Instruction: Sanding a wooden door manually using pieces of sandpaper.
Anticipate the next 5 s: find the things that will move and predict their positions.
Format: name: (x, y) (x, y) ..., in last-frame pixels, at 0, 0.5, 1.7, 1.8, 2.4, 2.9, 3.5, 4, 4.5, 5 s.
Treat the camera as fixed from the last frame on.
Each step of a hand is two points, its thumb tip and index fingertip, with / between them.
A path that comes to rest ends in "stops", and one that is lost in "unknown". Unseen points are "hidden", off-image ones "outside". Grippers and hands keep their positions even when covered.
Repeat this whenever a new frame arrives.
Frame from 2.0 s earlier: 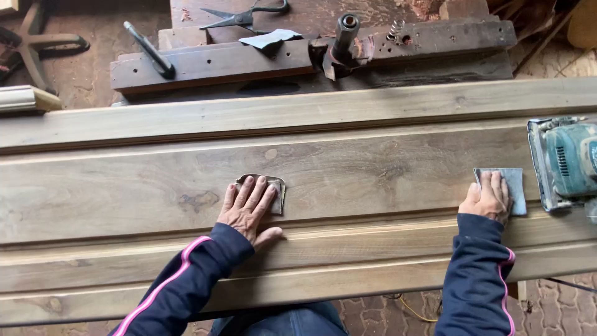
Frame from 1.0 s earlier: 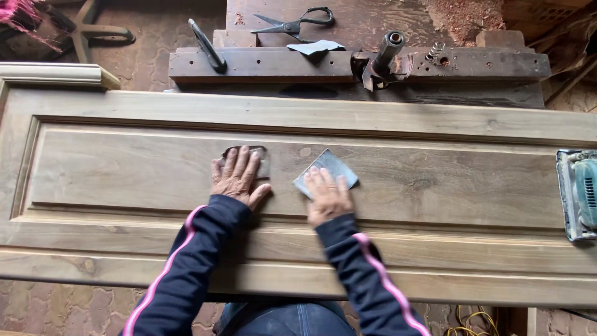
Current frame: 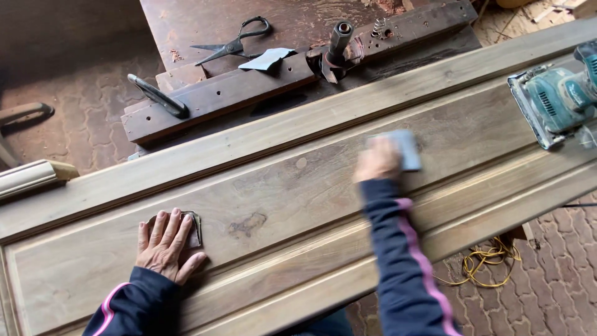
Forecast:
worn brown folded sandpaper: (177, 231) (173, 225) (179, 220) (179, 219) (191, 216) (241, 204) (244, 200) (244, 193) (243, 196) (244, 199)
light blue square sandpaper: (394, 151) (405, 145) (294, 216) (303, 208) (315, 189) (409, 148) (361, 148) (397, 135) (287, 173) (416, 129)
left hand: (204, 256)/(188, 218) (199, 250)/(185, 213) (202, 243)/(190, 208) (201, 242)/(190, 207) (210, 232)/(200, 204) (274, 214)/(248, 187) (278, 209)/(252, 183) (279, 203)/(253, 177) (274, 196)/(247, 177) (273, 191)/(242, 179)
right hand: (365, 154)/(372, 145) (369, 151)/(370, 143) (281, 236)/(275, 216) (316, 211)/(315, 193) (300, 205)/(293, 192) (412, 176)/(394, 158) (376, 159)/(351, 158) (414, 148)/(386, 144) (302, 196)/(278, 184) (435, 145)/(410, 139)

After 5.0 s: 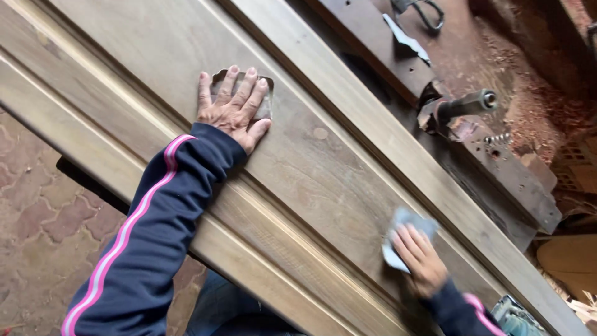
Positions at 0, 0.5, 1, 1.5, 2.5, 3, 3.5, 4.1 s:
worn brown folded sandpaper: (243, 96) (249, 100) (250, 101) (248, 101) (254, 102) (260, 100) stops
light blue square sandpaper: (409, 240) (396, 225) (318, 150) (370, 205) (371, 179) (374, 173) (480, 289) (464, 332)
left hand: (268, 124)/(263, 82) (272, 124)/(265, 84) (272, 121)/(268, 85) (273, 125)/(269, 87) (276, 126)/(276, 89) (282, 128)/(282, 89) stops
right hand: (403, 267)/(397, 239) (396, 247)/(381, 223) (326, 180)/(304, 161) (376, 220)/(354, 206) (369, 207)/(358, 179) (355, 201)/(362, 167) (459, 275)/(472, 269) (438, 331)/(450, 314)

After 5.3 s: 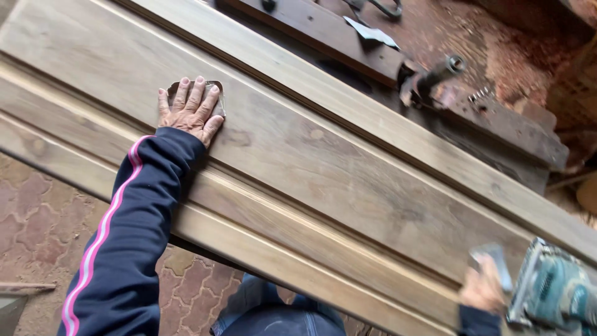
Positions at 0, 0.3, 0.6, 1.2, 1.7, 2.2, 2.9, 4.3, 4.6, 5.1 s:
worn brown folded sandpaper: (197, 102) (187, 97) (184, 92) (183, 91) (186, 88) (185, 87) (183, 88) (182, 84) (180, 82) (184, 79)
light blue square sandpaper: (491, 267) (353, 171) (320, 162) (311, 161) (274, 143) (333, 181) (315, 129) (337, 176) (344, 184) (271, 160)
left hand: (223, 119)/(219, 87) (213, 116)/(208, 82) (211, 111)/(205, 77) (211, 110)/(205, 76) (213, 108)/(207, 73) (213, 107)/(206, 71) (211, 112)/(205, 78) (205, 109)/(202, 75) (206, 107)/(201, 72) (210, 103)/(202, 67)
right hand: (473, 270)/(480, 260) (337, 186)/(336, 163) (319, 186)/(308, 161) (307, 182)/(296, 160) (262, 171)/(256, 141) (320, 201)/(319, 176) (304, 158)/(300, 129) (324, 196)/(325, 166) (322, 190)/(326, 177) (257, 180)/(258, 153)

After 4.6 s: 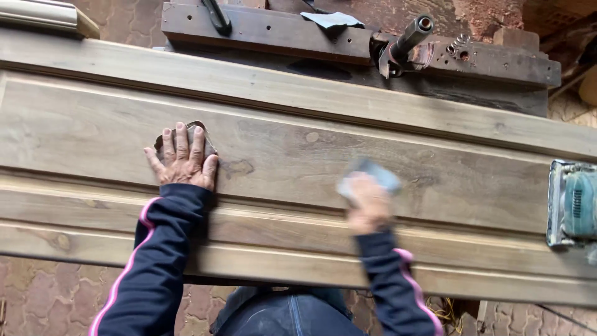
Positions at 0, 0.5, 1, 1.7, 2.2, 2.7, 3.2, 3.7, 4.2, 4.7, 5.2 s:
worn brown folded sandpaper: (187, 146) (189, 141) (186, 143) (183, 147) (184, 139) (185, 141) (181, 136) (178, 138) (91, 152) (59, 151) (59, 147)
light blue square sandpaper: (368, 182) (293, 184) (280, 181) (317, 167) (410, 175) (329, 164) (268, 150) (363, 144) (358, 143) (162, 113) (352, 139)
left hand: (217, 159)/(202, 128) (220, 153)/(200, 124) (217, 155)/(197, 125) (216, 158)/(197, 127) (216, 149)/(199, 120) (215, 147)/(197, 119) (213, 146)/(196, 117) (212, 148)/(191, 117) (140, 152)/(109, 127) (109, 153)/(70, 126) (109, 149)/(70, 122)
right hand: (350, 194)/(350, 182) (287, 206)/(280, 182) (281, 205)/(274, 179) (329, 190)/(305, 172) (422, 185)/(401, 178) (345, 176)/(320, 168) (287, 168)/(264, 159) (369, 166)/(354, 148) (356, 161)/(349, 148) (179, 137)/(154, 121) (338, 150)/(336, 138)

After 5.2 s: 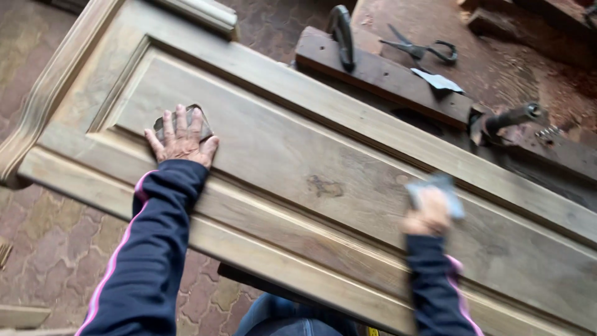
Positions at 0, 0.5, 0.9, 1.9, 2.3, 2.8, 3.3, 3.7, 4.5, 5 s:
worn brown folded sandpaper: (183, 127) (251, 161) (255, 197) (258, 200) (256, 198) (254, 213) (252, 210) stops
light blue square sandpaper: (436, 197) (525, 253) (391, 218) (556, 298) (563, 289) (359, 213) (352, 188) (427, 223) (405, 198) (430, 214)
left hand: (219, 140)/(198, 108) (258, 178)/(265, 152) (266, 216)/(268, 191) (265, 221)/(265, 201) (265, 219)/(264, 197) (260, 231)/(256, 202) (261, 227)/(257, 198) (264, 227)/(259, 196) stops
right hand: (418, 203)/(420, 191) (505, 248)/(508, 239) (383, 242)/(380, 215) (531, 287)/(528, 288) (539, 286)/(543, 278) (356, 238)/(349, 213) (351, 209)/(338, 191) (430, 247)/(411, 225) (405, 223)/(393, 202) (432, 236)/(419, 217)

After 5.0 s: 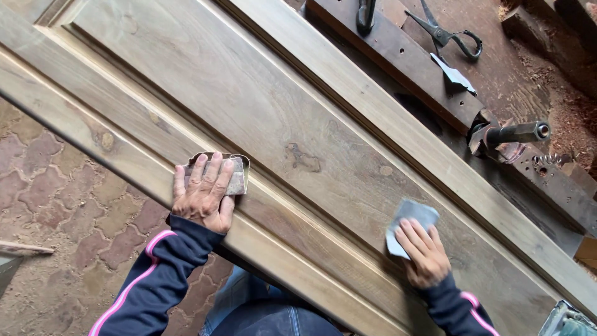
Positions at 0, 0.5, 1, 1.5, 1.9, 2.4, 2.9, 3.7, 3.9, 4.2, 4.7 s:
worn brown folded sandpaper: (219, 175) (221, 175) (219, 175) (220, 175) (220, 178) (217, 176) (116, 110) (104, 70) stops
light blue square sandpaper: (412, 229) (344, 168) (311, 168) (355, 216) (356, 209) (396, 220) (438, 286) (461, 310) (391, 248) (446, 297) (461, 256)
left hand: (230, 196)/(230, 162) (231, 196)/(230, 163) (228, 195)/(229, 165) (229, 196)/(229, 164) (229, 199)/(231, 169) (226, 199)/(225, 165) (115, 127)/(124, 98) (109, 102)/(114, 68) (112, 100)/(114, 70) (117, 100)/(114, 72) (115, 102)/(113, 75)
right hand: (407, 251)/(399, 228) (342, 193)/(329, 168) (305, 190)/(295, 170) (347, 237)/(339, 216) (350, 230)/(343, 209) (377, 239)/(382, 214) (407, 270)/(415, 263) (454, 290)/(462, 291) (373, 237)/(385, 230) (429, 286)/(440, 281) (445, 237)/(445, 241)

